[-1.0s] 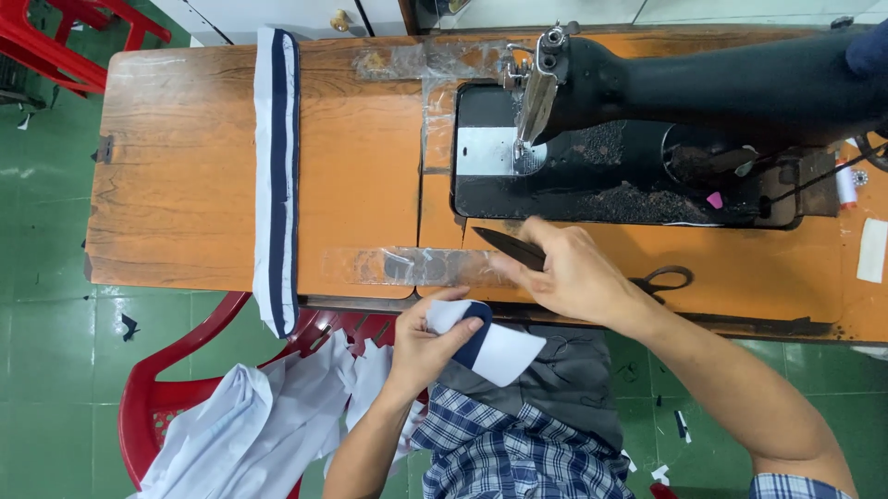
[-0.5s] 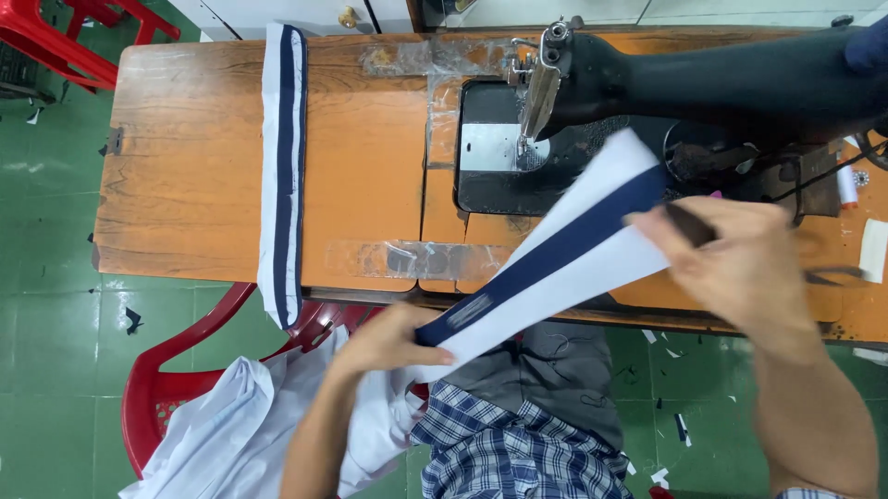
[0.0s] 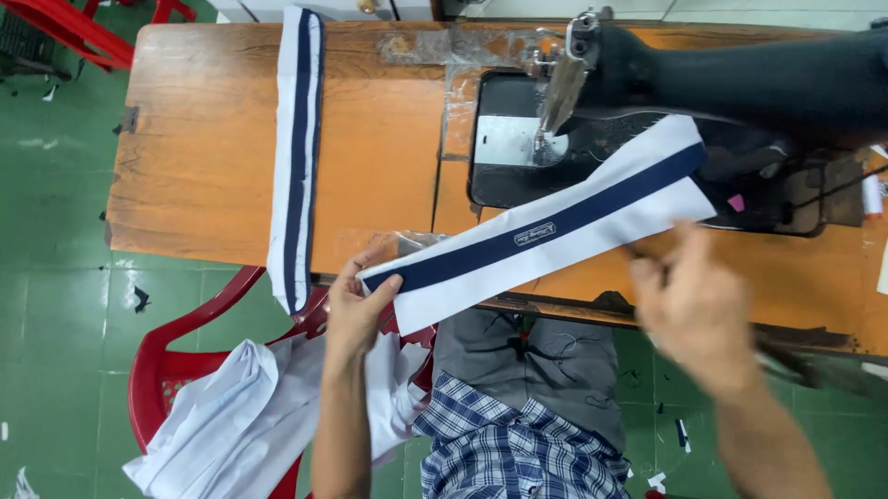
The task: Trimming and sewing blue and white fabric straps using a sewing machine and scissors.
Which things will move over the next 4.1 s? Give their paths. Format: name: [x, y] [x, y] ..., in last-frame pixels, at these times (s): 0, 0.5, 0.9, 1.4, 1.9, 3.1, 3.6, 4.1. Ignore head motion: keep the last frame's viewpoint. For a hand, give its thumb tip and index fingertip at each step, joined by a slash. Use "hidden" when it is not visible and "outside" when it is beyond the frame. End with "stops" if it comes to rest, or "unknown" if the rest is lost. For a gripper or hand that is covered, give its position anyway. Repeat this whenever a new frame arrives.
white and navy fabric strap with label: [536, 236] [547, 225] [533, 222] [536, 220] [533, 221] [497, 222] [459, 227] [463, 225]
large dark metal scissors: [680, 291] [449, 297] [443, 297] [440, 308] [432, 307] [552, 293] [521, 302] [520, 299]
left hand: [398, 279]/[385, 249] [399, 307]/[395, 286] [414, 303]/[389, 274] [422, 311]/[392, 277] [429, 316]/[403, 280] [461, 294]/[455, 264] [455, 286]/[438, 255] [465, 287]/[457, 266]
right hand: [659, 253]/[669, 226] [449, 301]/[442, 289] [441, 303]/[454, 311] [435, 319]/[456, 329] [428, 314]/[449, 323] [512, 294]/[525, 284] [519, 312]/[525, 324] [518, 309]/[529, 321]

